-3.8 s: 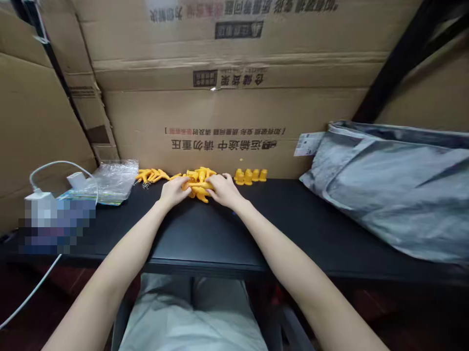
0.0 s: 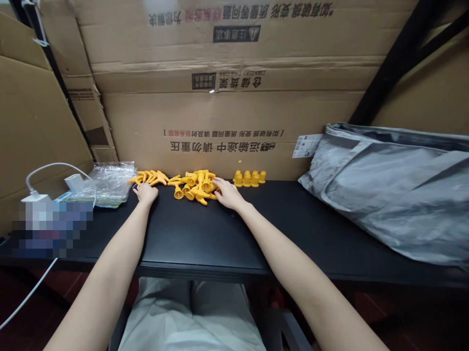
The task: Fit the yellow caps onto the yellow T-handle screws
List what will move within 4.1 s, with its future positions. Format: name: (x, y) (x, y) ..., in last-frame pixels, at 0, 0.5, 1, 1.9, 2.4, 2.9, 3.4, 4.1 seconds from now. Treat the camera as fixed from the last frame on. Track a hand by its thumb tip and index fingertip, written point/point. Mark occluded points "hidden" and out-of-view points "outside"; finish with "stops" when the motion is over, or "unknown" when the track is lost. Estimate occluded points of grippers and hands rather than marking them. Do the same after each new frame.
yellow T-handle screw: (208, 182) (207, 182) (207, 175) (209, 167) (193, 171) (189, 180) (187, 179) (191, 179)
yellow cap: (217, 189) (215, 186) (213, 183) (218, 175) (211, 175) (209, 179) stops
left hand: (154, 190)/(152, 183) (153, 189)/(151, 184) (154, 187)/(155, 183) (153, 188)/(152, 178) (192, 184)/(192, 168) (186, 185)/(187, 177) (183, 182)/(183, 174) (189, 185)/(191, 175)
right hand: (217, 192)/(210, 182) (206, 193)/(201, 185) (210, 187)/(206, 190) (220, 174)/(218, 173) (211, 173)/(215, 174) (209, 177)/(212, 176) (204, 186)/(205, 177) (209, 185)/(208, 181)

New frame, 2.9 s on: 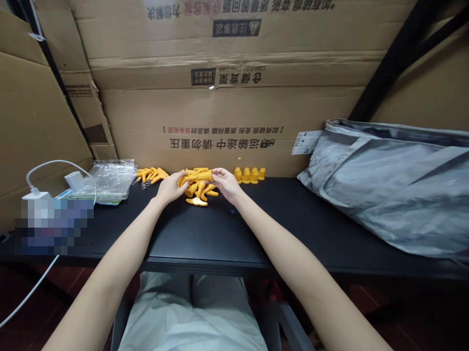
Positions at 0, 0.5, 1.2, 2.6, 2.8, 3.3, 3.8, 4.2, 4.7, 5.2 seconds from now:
yellow T-handle screw: (189, 176) (187, 176) (191, 176) (186, 179) (175, 175) (159, 173) (160, 171) (158, 168) (150, 169) (148, 168)
yellow cap: (209, 175) (210, 178) (210, 177) (213, 178) (218, 175) (263, 174) (266, 179) stops
left hand: (187, 182)/(187, 174) (183, 179)/(183, 171) (190, 181)/(191, 172) (187, 182)/(186, 173) (180, 179)/(179, 174) (166, 176)/(166, 173) (166, 177)/(167, 173) (165, 176)/(164, 167) (158, 172)/(154, 168) (153, 176)/(152, 168)
right hand: (209, 174)/(213, 173) (204, 183)/(205, 174) (209, 182)/(208, 178) (211, 181)/(210, 177) (216, 175)/(218, 173) (258, 173)/(261, 173) (266, 185)/(269, 180) (258, 187)/(259, 182) (255, 186)/(257, 181) (253, 186)/(256, 184)

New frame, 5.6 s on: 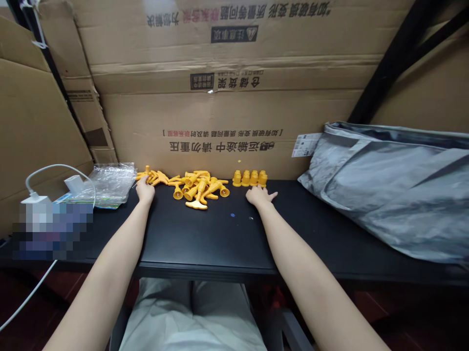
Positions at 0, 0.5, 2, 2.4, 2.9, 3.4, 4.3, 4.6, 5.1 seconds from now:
yellow T-handle screw: (219, 183) (219, 183) (220, 182) (220, 169) (184, 177) (187, 179) (189, 184) stops
yellow cap: (224, 192) (224, 192) (224, 188) (224, 178) (201, 186) (205, 181) stops
left hand: (148, 186)/(150, 175) (148, 184)/(151, 172) (178, 183)/(185, 183) (179, 182)/(188, 177) (182, 183)/(187, 173) (183, 183)/(185, 174) (187, 189)/(189, 180) (188, 191)/(191, 182) (190, 192)/(191, 185)
right hand: (251, 190)/(251, 187) (250, 190)/(250, 187) (222, 188)/(226, 191) (224, 178)/(225, 179) (203, 188)/(197, 184) (213, 183)/(202, 179) (205, 188)/(203, 182) (206, 190)/(206, 187) (208, 187)/(204, 182)

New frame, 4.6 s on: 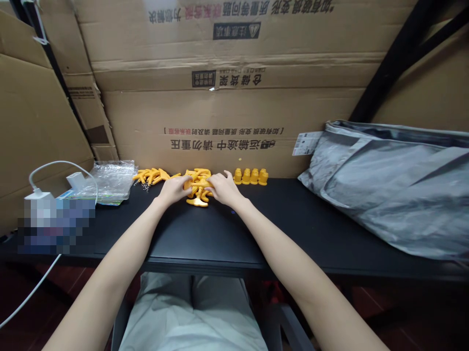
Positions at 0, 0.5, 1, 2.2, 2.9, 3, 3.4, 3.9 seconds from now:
yellow T-handle screw: (190, 182) (189, 185) (189, 187) (158, 172) (149, 168) (148, 167) (154, 160) (156, 169)
yellow cap: (207, 183) (208, 181) (208, 185) (237, 183) stops
left hand: (189, 188)/(192, 179) (191, 190)/(192, 183) (191, 191)/(192, 184) (164, 176)/(162, 168) unknown
right hand: (207, 187)/(207, 184) (209, 185)/(205, 180) (210, 188)/(207, 183) (238, 188)/(238, 188) (231, 189)/(232, 189) stops

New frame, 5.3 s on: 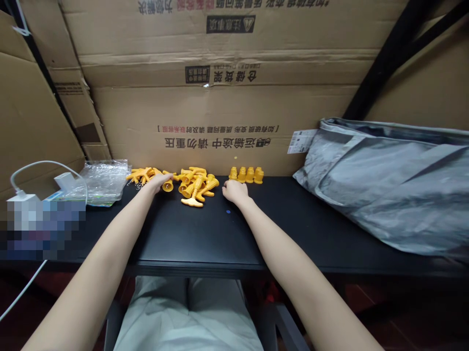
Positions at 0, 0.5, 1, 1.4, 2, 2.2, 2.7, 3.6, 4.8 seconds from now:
yellow T-handle screw: hidden (171, 168) (184, 182) (184, 185) (184, 186) (185, 186) (185, 186) (185, 185) (172, 179)
yellow cap: hidden (194, 175) (201, 182) (202, 183) (202, 184) (203, 185) (202, 185) (202, 184) (243, 182)
right hand: (224, 187)/(225, 188) (201, 180)/(199, 171) (201, 186)/(199, 180) (206, 185)/(201, 181) (202, 188)/(200, 184) (201, 189)/(199, 184) (202, 190)/(199, 183) (202, 188)/(200, 182) (244, 186)/(245, 184)

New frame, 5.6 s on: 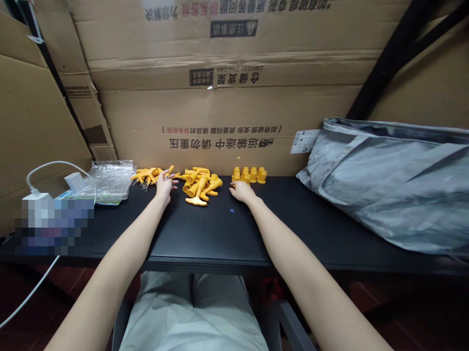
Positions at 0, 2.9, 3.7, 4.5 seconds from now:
yellow T-handle screw: (180, 177) hidden (177, 168) (186, 177)
yellow cap: hidden hidden (181, 160) (205, 181)
right hand: (231, 189)/(229, 185) (224, 188)/(223, 191) (224, 186)/(223, 190) (204, 185)/(204, 179)

